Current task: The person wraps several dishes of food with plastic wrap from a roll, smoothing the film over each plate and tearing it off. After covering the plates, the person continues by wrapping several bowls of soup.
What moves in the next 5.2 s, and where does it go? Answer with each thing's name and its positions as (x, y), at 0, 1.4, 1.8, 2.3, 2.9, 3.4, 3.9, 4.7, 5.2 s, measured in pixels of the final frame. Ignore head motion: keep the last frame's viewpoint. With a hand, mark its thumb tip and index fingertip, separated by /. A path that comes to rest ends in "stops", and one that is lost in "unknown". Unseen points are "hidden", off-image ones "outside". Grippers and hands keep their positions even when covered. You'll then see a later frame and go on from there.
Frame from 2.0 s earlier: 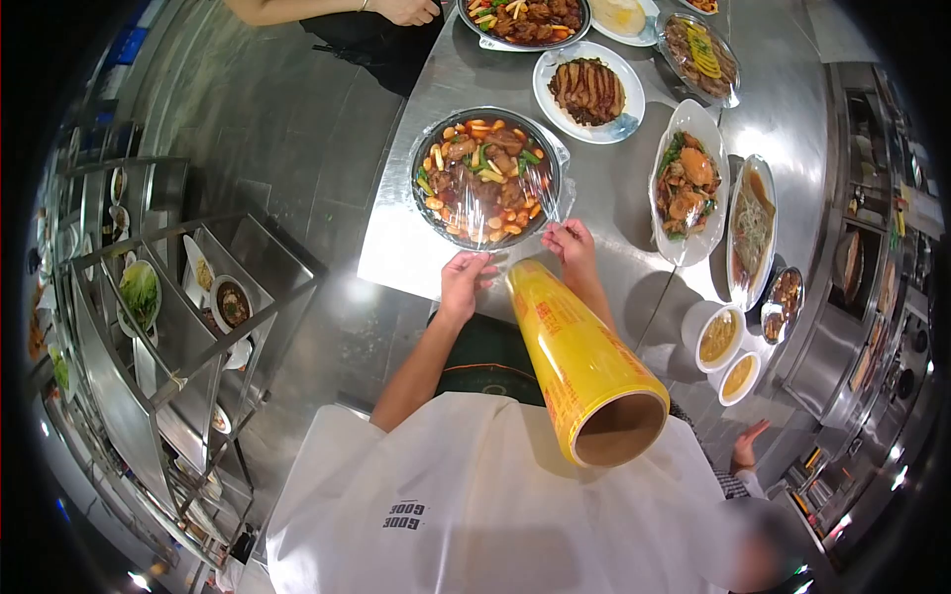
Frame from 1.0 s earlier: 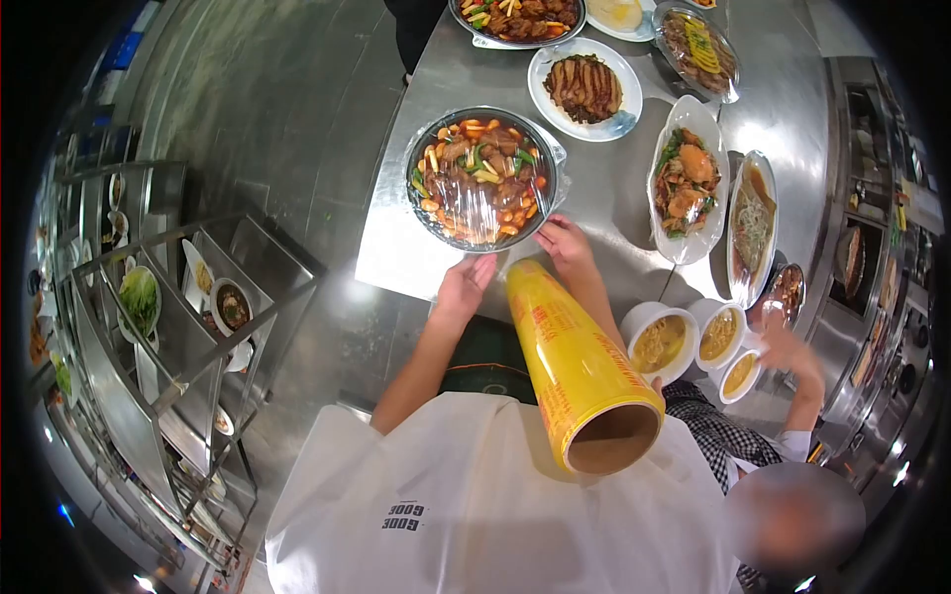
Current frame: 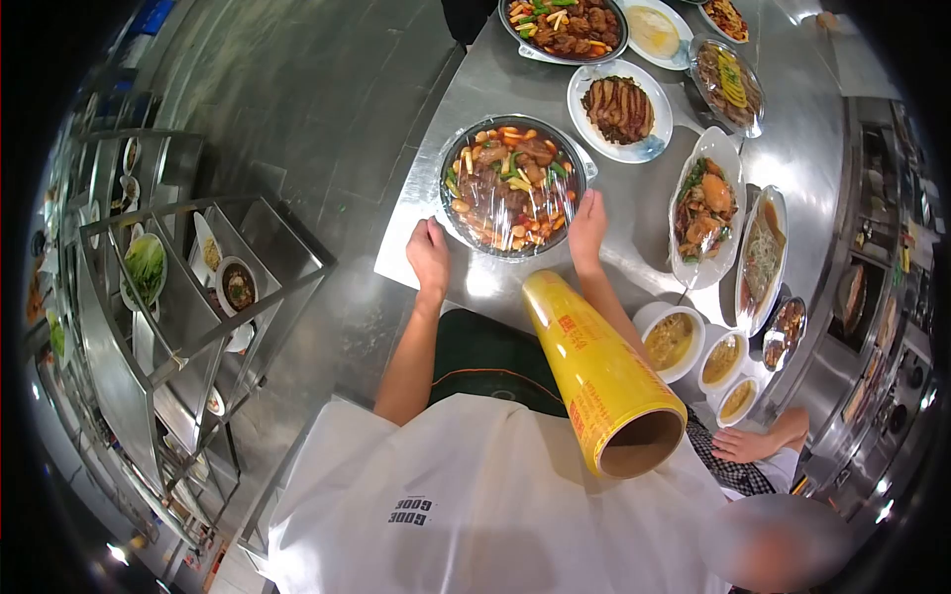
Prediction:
yellow plastic wrap roll: (602, 377) (602, 377) (602, 377) (602, 377) (602, 377) (601, 374) (658, 354) (682, 319) (682, 319)
left hand: (432, 218)/(436, 234) (420, 176)/(425, 176) (426, 170)/(423, 166) (425, 176)/(423, 169) (425, 172)/(426, 165) (421, 175)/(422, 171) (432, 180)/(427, 172) (452, 145)/(447, 151) (443, 136)/(438, 147)
right hand: (587, 191)/(580, 196) (525, 227)/(531, 209) (474, 260)/(478, 244) (479, 272)/(476, 267) (489, 292)/(489, 288) (579, 338)/(573, 303) (579, 321)/(598, 301) (601, 320)/(625, 331) (511, 256)/(510, 260)

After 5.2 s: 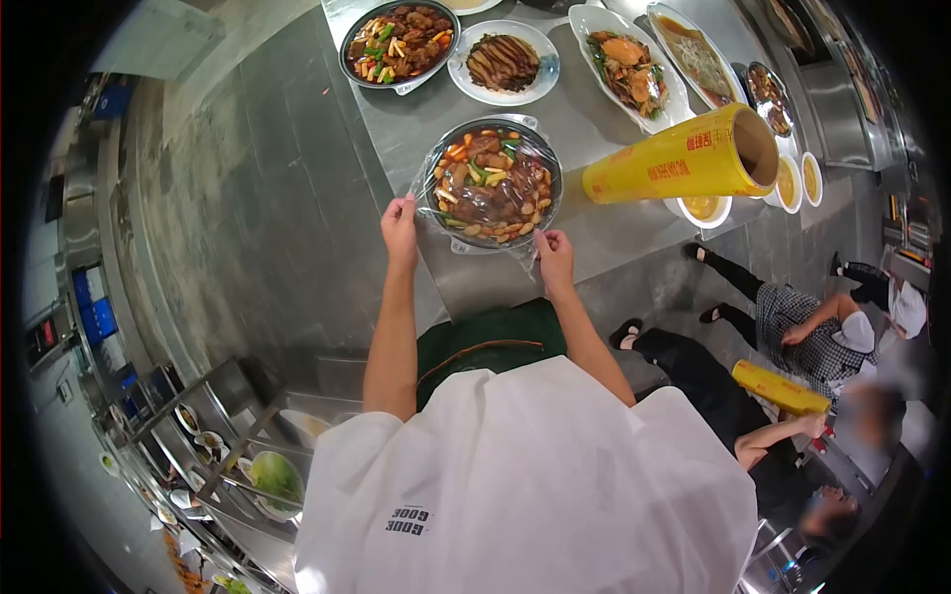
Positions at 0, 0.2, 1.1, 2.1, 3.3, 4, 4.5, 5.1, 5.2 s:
black pan of meat stew: (492, 183) (492, 183) (492, 183) (496, 187) (498, 179) (485, 154) stops
sheet of clear plastic wrap: (487, 190) (490, 188) (489, 190) (494, 192) (499, 186) (486, 162) stops
left hand: (410, 197)/(414, 208) (404, 196)/(411, 207) (398, 197)/(404, 207) (437, 205)/(431, 208) (429, 206)/(449, 199) (463, 222)/(472, 225) (476, 228)/(477, 227) (473, 238)/(473, 237) (474, 241)/(474, 240)
right hand: (536, 232)/(538, 235) (549, 229)/(548, 233) (562, 233)/(551, 228) (546, 237)/(547, 236) (551, 226)/(537, 231) (560, 182)/(546, 191) (570, 189)/(570, 193) (572, 193)/(573, 198) (569, 198)/(571, 202)

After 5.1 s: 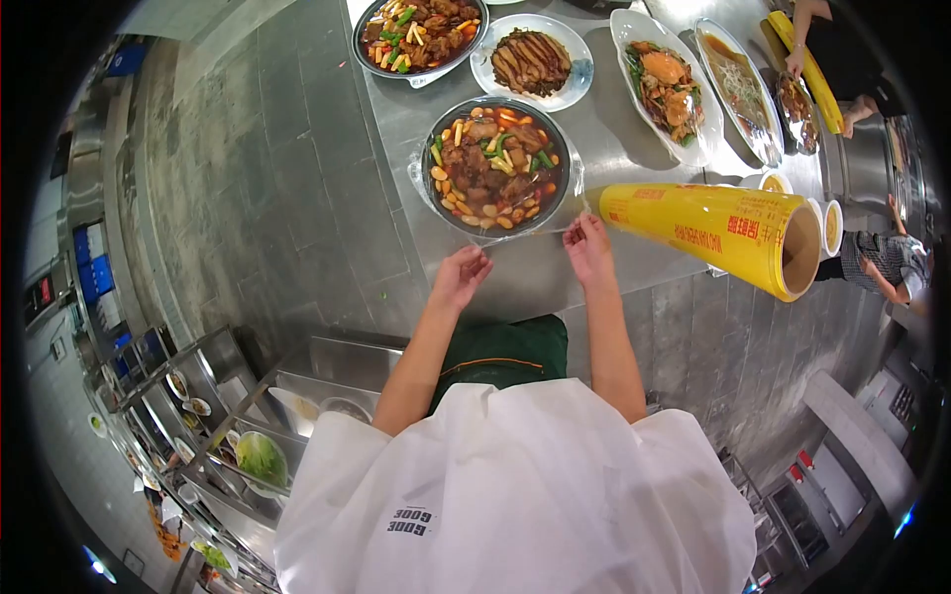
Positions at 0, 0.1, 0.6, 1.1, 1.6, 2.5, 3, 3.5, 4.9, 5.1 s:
left hand: (474, 249)/(474, 248) (475, 252)/(475, 250) (471, 245)/(470, 245) (484, 246)/(484, 245) (477, 237)/(476, 232) (483, 245)/(483, 243) (479, 236)/(474, 234) (440, 222)/(450, 220) (449, 221)/(448, 224) (449, 217)/(449, 219)
right hand: (585, 213)/(585, 218) (580, 217)/(581, 222) (566, 220)/(571, 218) (567, 222)/(567, 217) (557, 210)/(565, 208) (550, 217)/(551, 218) (545, 220)/(544, 218) (547, 220)/(545, 220) (521, 238)/(517, 241) (520, 238)/(514, 241)

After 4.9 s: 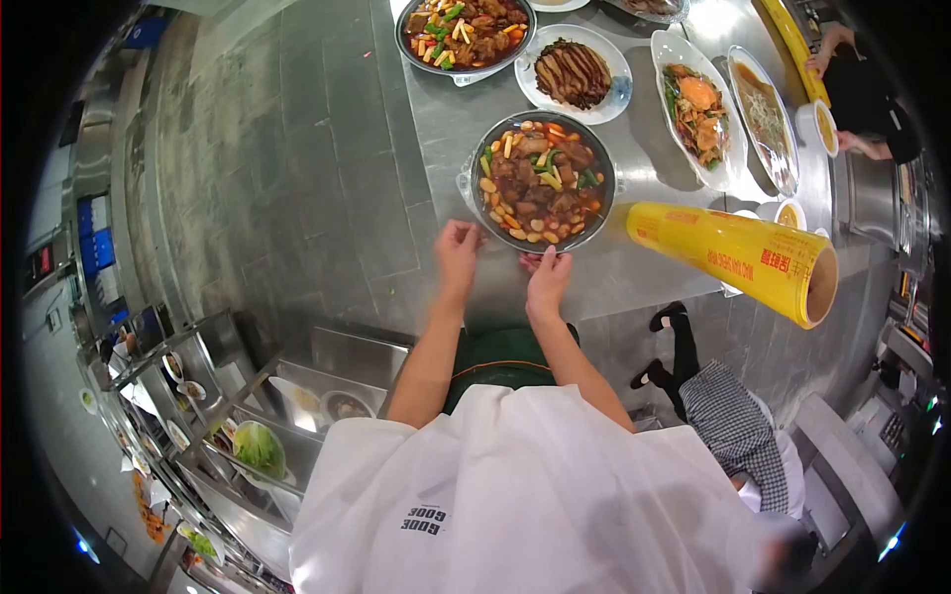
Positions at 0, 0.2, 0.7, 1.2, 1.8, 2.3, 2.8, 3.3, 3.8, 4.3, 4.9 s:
black pan of meat stew: (542, 181) (543, 181) (544, 180) (550, 183) (552, 185) (551, 186) (554, 186) (554, 189) (559, 192) stops
sheet of clear plastic wrap: (539, 184) (540, 184) (541, 183) (548, 185) (548, 187) (547, 188) (550, 187) (553, 191) (560, 192) stops
left hand: (481, 223)/(480, 226) (480, 218)/(480, 220) (485, 211)/(489, 210) (492, 228)/(488, 220) (465, 190)/(467, 194) (477, 197)/(477, 198) (477, 197)/(478, 188) (491, 213)/(487, 217) (484, 150)/(485, 156) (501, 146)/(504, 155) (494, 158)/(514, 156)
right hand: (552, 246)/(546, 249) (551, 246)/(544, 249) (552, 246)/(546, 248) (573, 246)/(567, 249) (526, 250)/(526, 251) (531, 251)/(533, 255) (532, 253)/(533, 256) (542, 257)/(544, 258) (581, 258)/(580, 255) stops

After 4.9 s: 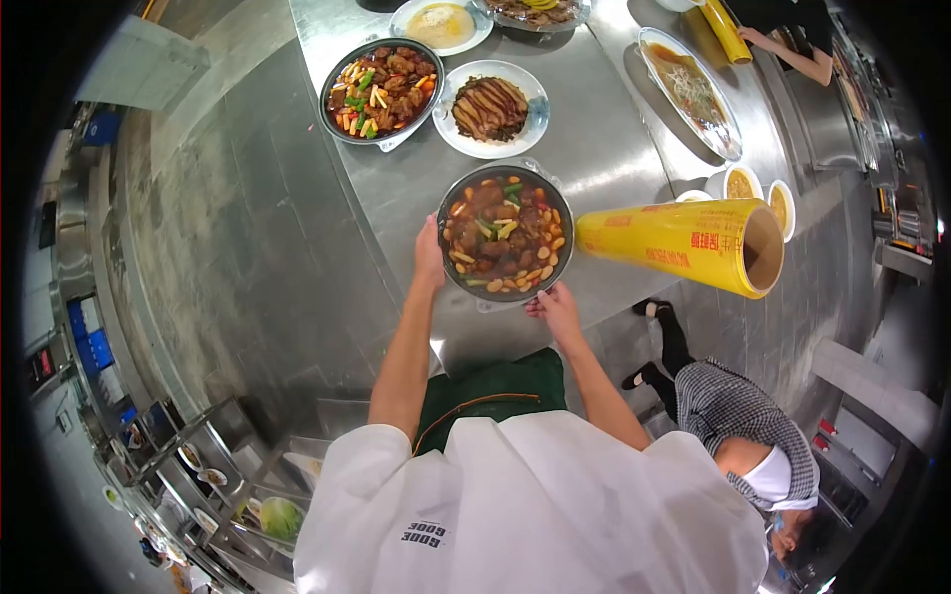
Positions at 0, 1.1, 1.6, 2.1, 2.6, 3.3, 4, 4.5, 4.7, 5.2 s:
black pan of meat stew: (505, 232) (489, 242) (488, 246) (494, 258) (505, 260) (574, 229) (657, 129) (678, 112) stops
yellow plastic wrap roll: (684, 241) (684, 241) (684, 241) (684, 241) (727, 259) (772, 402) (823, 294) (823, 242) (822, 235) (808, 234)
sheet of clear plastic wrap: (505, 232) (489, 242) (488, 246) (494, 258) (505, 260) (574, 229) (657, 129) (678, 112) stops
left hand: (430, 217)/(451, 209) (414, 229)/(426, 213) (400, 232)/(413, 220) (426, 299)/(430, 286) (428, 284)/(439, 271) (493, 255)/(499, 243) (599, 145)/(595, 140) (629, 127)/(626, 123) (634, 130)/(625, 127) (507, 169)/(498, 170)
right hand: (540, 291)/(537, 287) (520, 175)/(508, 182) (537, 187)/(526, 194) (558, 235)/(545, 235) (747, 286)/(790, 279) (745, 444)/(782, 436) (782, 352)/(810, 340) (792, 306)/(818, 297) (793, 299)/(819, 281) (794, 296)/(821, 273)

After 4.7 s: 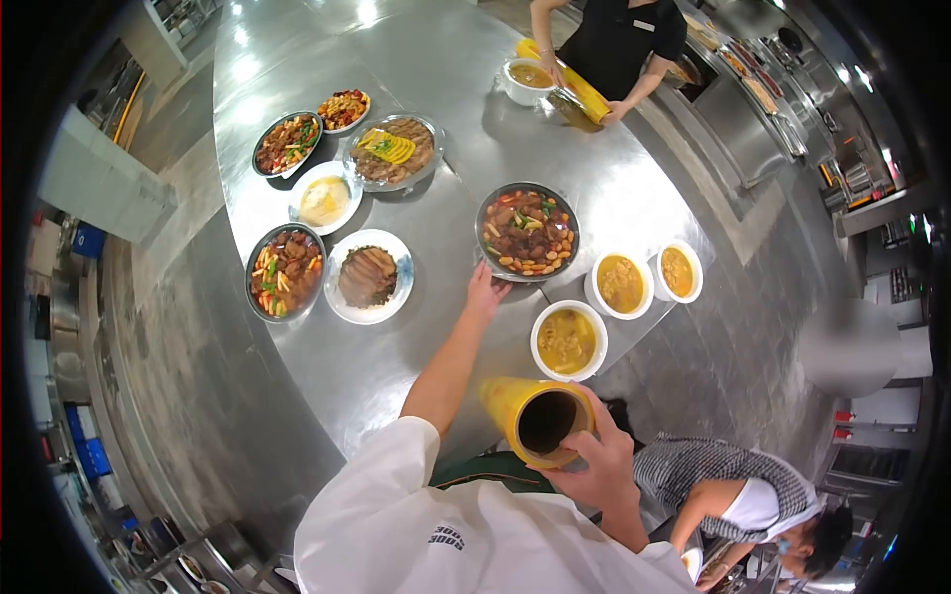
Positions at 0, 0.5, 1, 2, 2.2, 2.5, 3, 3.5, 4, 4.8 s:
yellow plastic wrap roll: (541, 417) (533, 413) (533, 403) (469, 453) (439, 460) (421, 467) (419, 458) stops
white plate of sliced pork: (369, 276) (369, 276) (372, 277) (405, 341) stops
left hand: (486, 265)/(483, 259) (378, 333)/(379, 327) (376, 317)/(370, 311) (404, 467)/(448, 438) (351, 501)/(380, 478) (339, 518)/(358, 505) (339, 496)/(359, 489) (391, 484)/(374, 473) (412, 477)/(407, 472) (432, 465)/(427, 450)
right hand: (537, 460)/(567, 443) (545, 454)/(571, 435) (549, 442)/(578, 423) (471, 531)/(463, 522) (404, 543)/(377, 541) (425, 487)/(398, 463) (476, 406)/(468, 390) (474, 439)/(467, 429) (471, 434)/(471, 430) (470, 444)/(466, 436)

